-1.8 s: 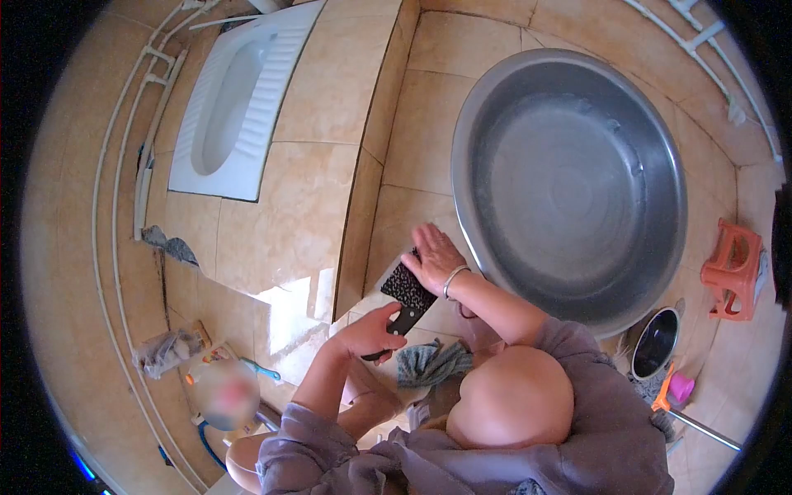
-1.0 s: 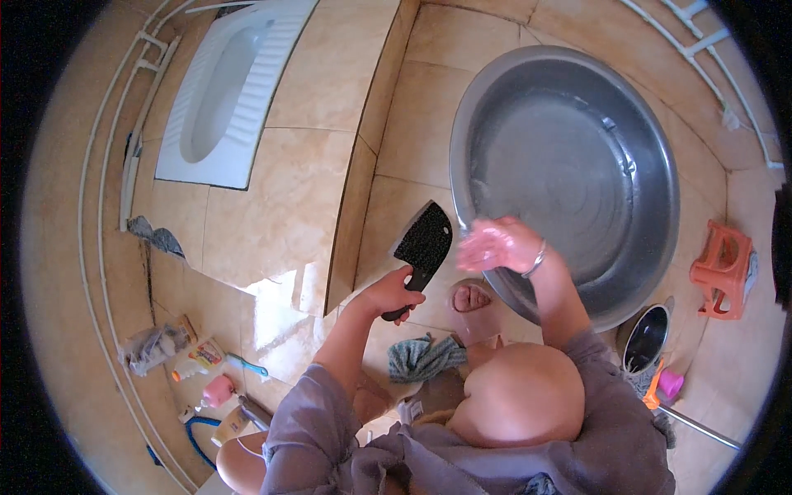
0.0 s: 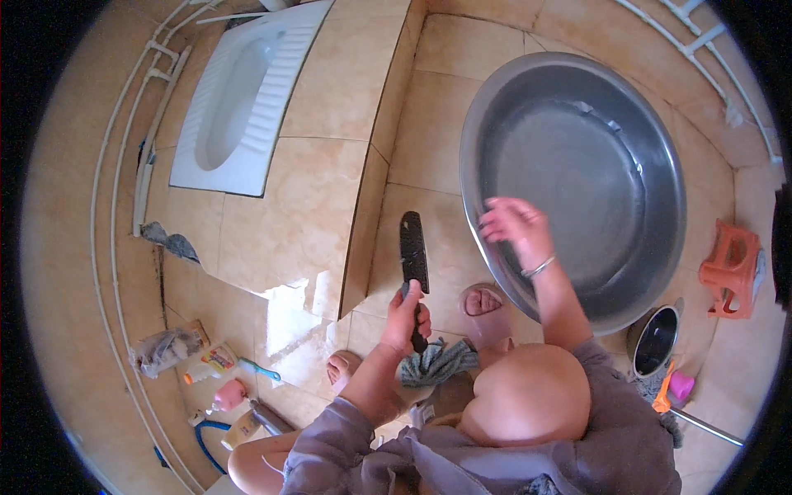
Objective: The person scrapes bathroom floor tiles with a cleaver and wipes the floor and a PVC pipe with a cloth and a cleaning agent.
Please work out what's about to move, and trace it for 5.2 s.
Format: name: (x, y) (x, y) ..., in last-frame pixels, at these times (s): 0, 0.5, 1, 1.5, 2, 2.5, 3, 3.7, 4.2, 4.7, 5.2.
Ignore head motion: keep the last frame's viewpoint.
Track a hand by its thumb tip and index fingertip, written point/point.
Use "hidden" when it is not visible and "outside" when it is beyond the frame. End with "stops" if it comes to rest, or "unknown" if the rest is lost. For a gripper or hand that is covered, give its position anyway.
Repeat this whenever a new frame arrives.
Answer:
black speckled cleaver: (413, 257) (421, 240) (415, 245) (466, 209) (668, 331) hidden hidden hidden hidden hidden hidden
green striped cloth: (437, 363) (437, 363) (437, 363) (437, 363) (447, 362) (446, 328) (550, 227) (526, 240) (546, 241) (531, 223) (527, 259)
left hand: (413, 281)/(423, 296) (405, 261)/(428, 271) (388, 273)/(419, 282) (477, 307)/(466, 274) (438, 346)/(431, 329) (436, 301)/(443, 307) (519, 211)/(511, 196) (512, 222)/(498, 226) (530, 211)/(534, 223) (521, 215)/(505, 221) (516, 203)/(533, 222)
right hand: (498, 206)/(489, 202) (488, 239)/(478, 258) (505, 242)/(499, 236) (462, 311)/(454, 284) (626, 360)/(638, 353) (557, 399)/(562, 396) (564, 213)/(567, 195) (530, 220)/(529, 220) (545, 200)/(544, 215) (530, 229)/(538, 221) (531, 228)/(535, 237)

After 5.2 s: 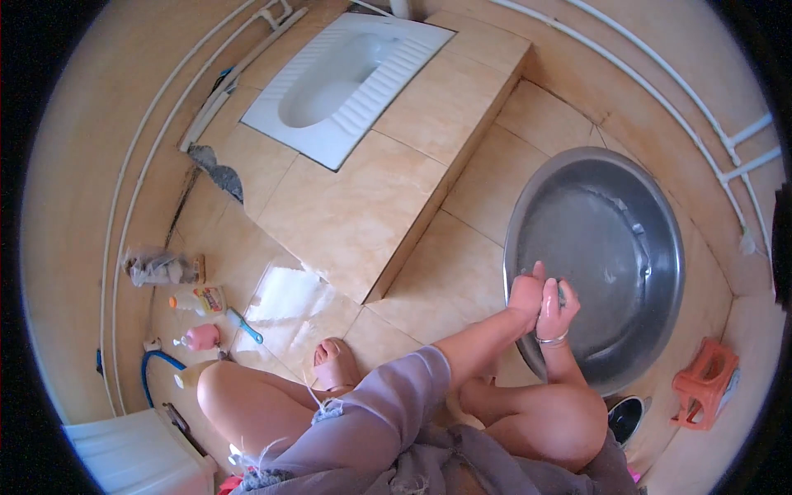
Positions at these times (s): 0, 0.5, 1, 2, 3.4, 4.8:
green striped cloth: (541, 303) (453, 231) (362, 198) (324, 213) (358, 248) (359, 147)
left hand: (542, 261)/(549, 281) (442, 249)/(420, 255) (284, 252)/(282, 250) (283, 227)/(279, 224) (336, 262)/(331, 243) (362, 207)/(340, 183)
right hand: (550, 281)/(550, 290) (474, 219)/(483, 219) (350, 203)/(364, 171) (305, 253)/(295, 232) (335, 277)/(325, 249) (353, 151)/(349, 137)

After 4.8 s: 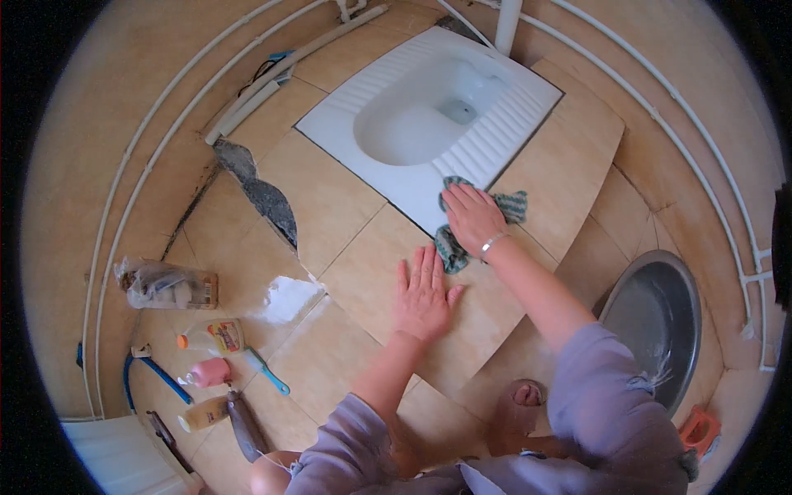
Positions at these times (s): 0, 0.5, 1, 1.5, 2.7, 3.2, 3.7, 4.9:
green striped cloth: (474, 218) (479, 224) (483, 219) (487, 205) (498, 199) (510, 196) (474, 223) (493, 301)
left hand: (459, 286)/(435, 250) (459, 287)/(435, 256) (462, 285)/(437, 256) (466, 240)/(450, 206) (472, 231)/(459, 200) (481, 227)/(473, 200) (447, 260)/(445, 244) (464, 314)/(465, 279)
right hand: (452, 212)/(447, 191) (464, 227)/(457, 208) (467, 215)/(458, 197) (466, 200)/(455, 181) (477, 201)/(474, 179) (492, 183)/(495, 158) (444, 232)/(430, 205) (563, 288)/(560, 277)

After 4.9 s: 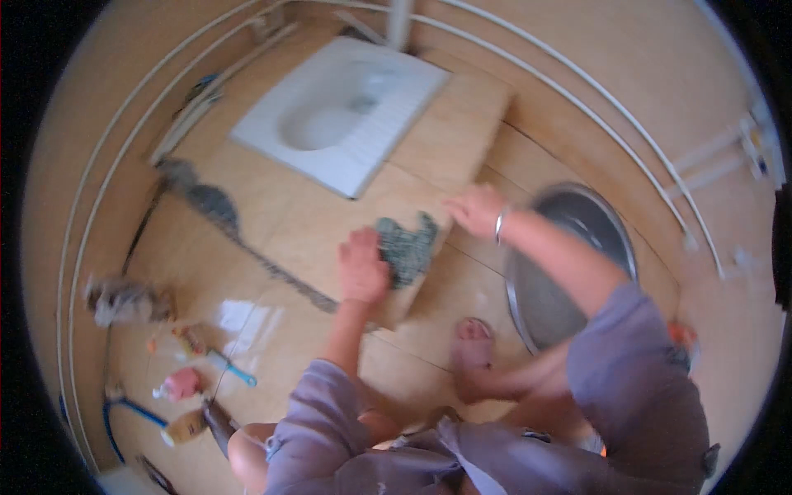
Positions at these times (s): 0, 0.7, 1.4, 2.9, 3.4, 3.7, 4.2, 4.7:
black speckled cleaver: hidden (539, 418) (556, 416) (353, 221) (343, 220) stops
green striped cloth: (403, 249) (358, 238) (377, 254) (370, 273) (380, 259) (370, 277) (367, 285) (357, 282)
left hand: (380, 264)/(373, 234) (353, 267)/(349, 242) (392, 300)/(384, 263) (289, 385)/(290, 385) (307, 328)/(308, 330) (310, 329)/(307, 330) (314, 342)/(313, 341) (296, 358)/(299, 354)
right hand: (453, 214)/(451, 209) (537, 413)/(531, 419) (543, 425)/(553, 421) (396, 217)/(389, 210) (413, 270)/(413, 271) (363, 261)/(365, 262) (351, 269)/(346, 266) (356, 278)/(358, 268)

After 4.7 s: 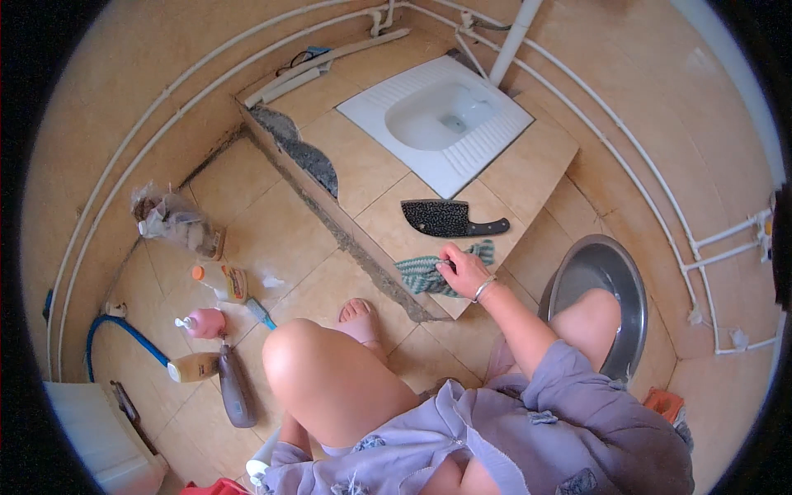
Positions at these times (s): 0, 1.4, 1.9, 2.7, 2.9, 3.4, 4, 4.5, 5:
black speckled cleaver: (443, 219) (443, 219) (443, 219) (443, 219) (443, 219) (447, 209) (445, 199) (447, 198) (446, 187)
green striped cloth: (441, 271) (440, 250) (443, 258) (440, 238) (439, 240) (439, 237) (427, 203) (432, 202) (433, 190)
left hand: (339, 329)/(341, 326) (410, 229)/(414, 223) (405, 262)/(404, 247) (423, 234)/(424, 211) (428, 251)/(425, 223) (424, 241)/(424, 214) (405, 194)/(413, 177) (412, 192)/(420, 177) (417, 176)/(423, 167)
right hand: (440, 267)/(445, 260) (486, 221)/(493, 222) (477, 237)/(487, 231) (459, 235)/(464, 210) (456, 248)/(457, 220) (457, 246)/(456, 216) (444, 222)/(451, 206) (454, 217)/(455, 215) (456, 202)/(455, 204)

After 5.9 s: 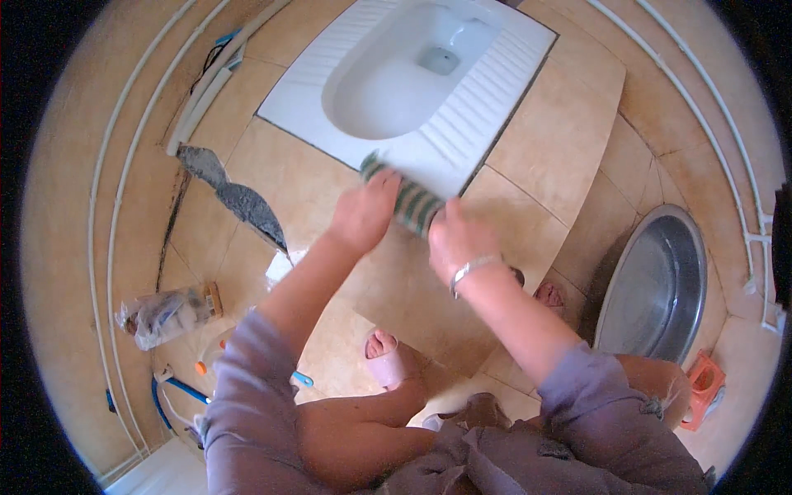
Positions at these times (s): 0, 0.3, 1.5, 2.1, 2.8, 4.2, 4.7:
black speckled cleaver: (428, 219) (408, 212) (410, 209) (424, 203) (432, 179) (400, 236) (353, 251)
green striped cloth: (415, 203) (394, 203) (399, 200) (412, 188) (419, 173) (503, 276) (465, 174)
left hand: (376, 194)/(391, 173) (362, 201)/(370, 179) (373, 197)/(385, 170) (392, 173)/(402, 161) (393, 159)/(404, 146) (376, 275)/(386, 239) (345, 287)/(339, 257)
right hand: (441, 226)/(445, 228) (428, 222)/(434, 216) (429, 222)/(433, 210) (436, 205)/(439, 207) (440, 187)/(444, 189) (545, 243)/(530, 245) (444, 216)/(438, 202)

